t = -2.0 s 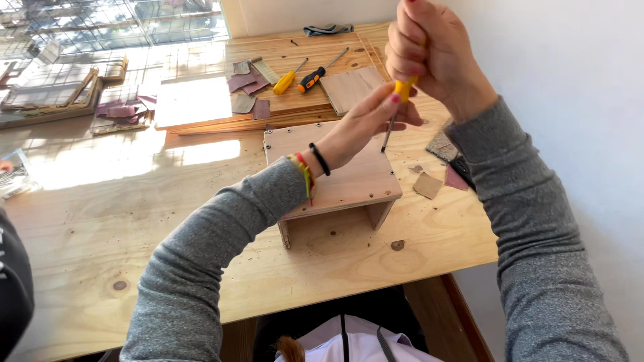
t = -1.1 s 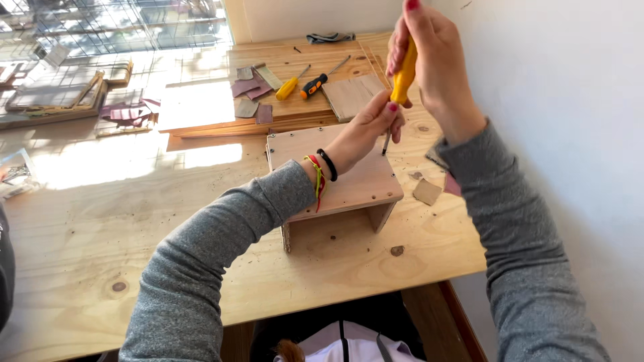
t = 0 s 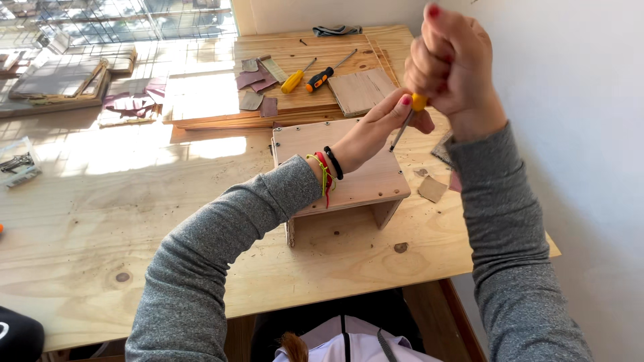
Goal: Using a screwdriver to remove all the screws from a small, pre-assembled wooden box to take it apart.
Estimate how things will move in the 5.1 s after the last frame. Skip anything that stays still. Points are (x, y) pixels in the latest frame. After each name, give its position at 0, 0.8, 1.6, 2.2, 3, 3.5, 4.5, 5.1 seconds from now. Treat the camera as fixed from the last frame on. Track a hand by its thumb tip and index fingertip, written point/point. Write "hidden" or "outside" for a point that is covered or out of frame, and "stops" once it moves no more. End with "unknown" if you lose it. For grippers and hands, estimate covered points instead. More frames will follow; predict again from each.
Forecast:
long yellow-handled screwdriver: (418, 102) (418, 96) (419, 92) (413, 112) (411, 83) (408, 89) (421, 91) (357, 123)
small plywood box: (344, 182) (344, 182) (342, 183) (328, 188) stops
small dark screw: (391, 150) (400, 147) (385, 157) (385, 157) (384, 158) (387, 160) (393, 156) (375, 167)
left hand: (408, 101)/(430, 109) (416, 111)/(418, 121) (387, 150)/(385, 126) (399, 144)/(410, 120) (419, 112)/(412, 79) (416, 114)/(419, 85) (424, 110)/(438, 96) (359, 144)/(349, 119)
right hand: (437, 16)/(457, 60) (431, 2)/(441, 56) (401, 52)/(451, 55) (438, 106)/(435, 105) (429, 80)/(426, 80) (422, 88)/(409, 82) (442, 79)/(446, 73) (378, 164)/(381, 164)

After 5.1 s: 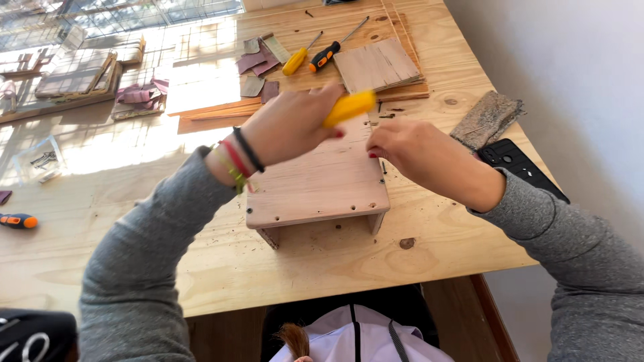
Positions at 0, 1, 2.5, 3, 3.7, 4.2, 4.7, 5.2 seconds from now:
long yellow-handled screwdriver: (345, 109) (328, 25) (342, 51) (339, 60) (346, 43) (348, 33) (257, 3) (271, 30)
left hand: (347, 133)/(336, 105) (339, 41)/(354, 26) (345, 52)/(356, 54) (327, 71)/(362, 55) (349, 62)/(368, 40) (353, 62)/(368, 38) outside/(294, 12) (308, 16)/(302, 47)
right hand: (373, 153)/(378, 152) (393, 47)/(383, 40) (386, 16)/(363, 10) (343, 42)/(345, 50) (371, 18)/(347, 21) (348, 38)/(335, 15) (335, 79)/(356, 72) (351, 117)/(347, 115)

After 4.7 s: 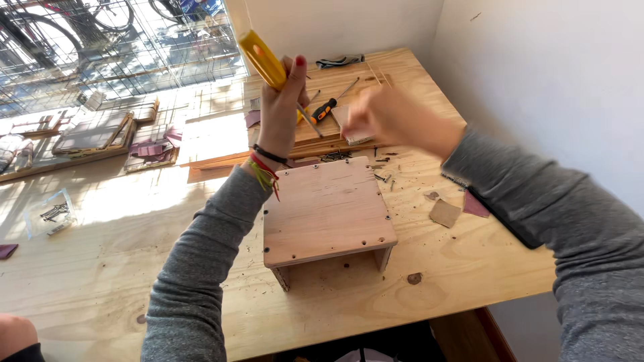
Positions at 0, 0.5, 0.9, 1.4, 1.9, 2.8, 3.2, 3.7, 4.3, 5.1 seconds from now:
long yellow-handled screwdriver: (277, 78) (288, 99) (290, 100) (299, 101) (303, 104) (320, 102) (318, 103) (312, 99) (329, 100) (319, 103)
small dark screw: (347, 160) (343, 163) (374, 153) hidden hidden hidden hidden hidden hidden hidden
left hand: (306, 66)/(306, 84) (319, 87)/(313, 110) (313, 87)/(308, 117) (323, 106)/(319, 114) (331, 117)/(324, 131) (333, 115)/(336, 114) (324, 115)/(333, 113) (321, 113)/(331, 112) (330, 110)/(323, 100) (316, 110)/(336, 104)
right hand: (340, 134)/(357, 129) (354, 165)/(349, 164) (375, 145)/(373, 145) (277, 93)/(275, 59) (284, 95)/(298, 75) (299, 31)/(319, 67) (293, 38)/(308, 62) (283, 68)/(325, 72) (350, 81)/(336, 89) (301, 88)/(321, 84)

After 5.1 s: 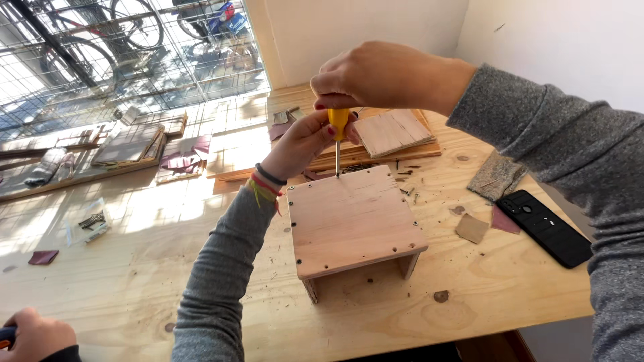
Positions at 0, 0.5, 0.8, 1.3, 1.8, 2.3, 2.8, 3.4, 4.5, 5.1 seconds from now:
long yellow-handled screwdriver: (338, 121) (324, 119) (337, 133) (338, 131) (336, 134) (331, 126) (395, 152) (427, 186) (485, 236) (436, 249)
left hand: (335, 127)/(355, 121) (342, 130)/(330, 111) (328, 133)/(346, 132) (332, 134)/(348, 126) (331, 134)/(353, 134) (329, 143)/(333, 133) (291, 244)/(284, 204) (278, 191)/(292, 180) (342, 266)/(323, 224) (343, 180)/(327, 180)
right hand: (321, 107)/(340, 102) (307, 70)/(309, 94) (301, 75)/(339, 96) (311, 66)/(343, 90) (304, 71)/(335, 93) (310, 110)/(330, 98) (404, 159)/(407, 160) (422, 206)/(419, 213) (495, 246)/(492, 236) (444, 264)/(433, 247)

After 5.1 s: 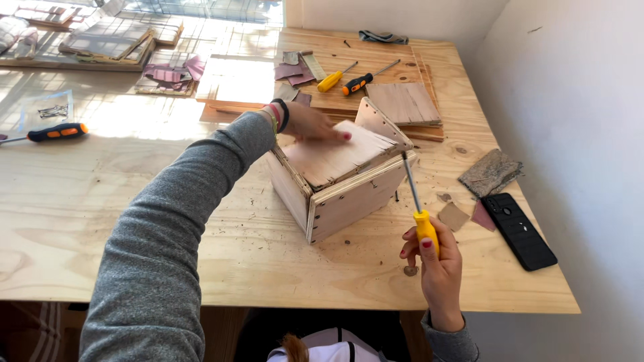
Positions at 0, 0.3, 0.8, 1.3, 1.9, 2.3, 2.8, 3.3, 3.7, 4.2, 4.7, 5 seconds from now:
long yellow-handled screwdriver: (424, 223) (423, 233) (510, 183) (528, 129) (420, 112) (424, 125) (435, 145) (465, 147) (520, 129) (460, 36) (354, 26) (418, 180)
small plywood box: (342, 191) (342, 197) (342, 197) (352, 203) (347, 225) (348, 227) (337, 233) (323, 209) (318, 188) (333, 207) (327, 208) (318, 207)
plain plywood panel: (337, 156) (329, 102) (437, 100) (472, 104) (410, 96) (415, 95) stops
plywood panel with drilled holes: (380, 121) (380, 121) (380, 121) (380, 121) (380, 121) (394, 163) (418, 178) (443, 176) (491, 160) (468, 122) (336, 125) (321, 142)
left hand: (352, 134)/(330, 133) (337, 64)/(324, 78) (383, 50)/(392, 55) (353, 215)/(345, 182) (331, 235)/(335, 205) (333, 237)/(336, 206) (320, 237)/(332, 208) (300, 215)/(319, 185) (278, 196)/(289, 176) (280, 210)/(313, 169) (314, 125)/(346, 103) (293, 147)/(306, 141)
right hand: (428, 238)/(420, 221) (429, 245)/(421, 229) (465, 182)/(467, 189) (479, 131)/(501, 137) (395, 121)/(407, 122) (414, 120)/(412, 134) (416, 171)/(429, 161) (438, 167)/(453, 161) (472, 152)/(496, 147) (435, 64)/(421, 65) (329, 51)/(346, 59) (383, 183)/(404, 195)

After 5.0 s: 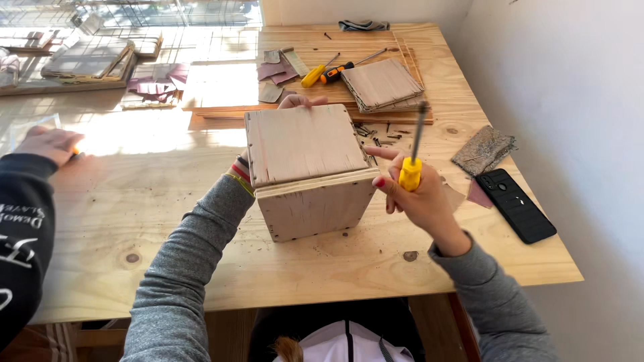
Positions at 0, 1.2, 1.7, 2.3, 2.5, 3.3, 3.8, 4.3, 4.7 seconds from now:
long yellow-handled screwdriver: (411, 169) (463, 204) (469, 209) (463, 212) (463, 211) (470, 209) (472, 202) (465, 219) (464, 204)
small plywood box: (314, 206) (349, 196) (357, 198) (356, 197) (359, 199) stops
plywood panel with drilled holes: (305, 143) (326, 132) (332, 134) (333, 133) (336, 133) (342, 134) (341, 134) (341, 134) (333, 130)
small dark screw: hidden (396, 154) (404, 159) (402, 159) (404, 158) (410, 161) (409, 158) (411, 161) (406, 154)
left hand: (282, 150)/(295, 142) (334, 177)/(332, 178) (346, 184)/(334, 202) (348, 184)/(322, 202) (352, 188)/(346, 201) (357, 192)/(339, 209) (344, 209)/(358, 197) (339, 207)/(361, 200) (348, 202)/(358, 190)
right hand: (376, 176)/(399, 186) (460, 215)/(464, 201) (469, 220)/(471, 209) (464, 220)/(462, 213) (474, 215)/(465, 214) (477, 207)/(461, 201) (465, 206)/(478, 195) (466, 208)/(442, 225) (465, 207)/(450, 180)

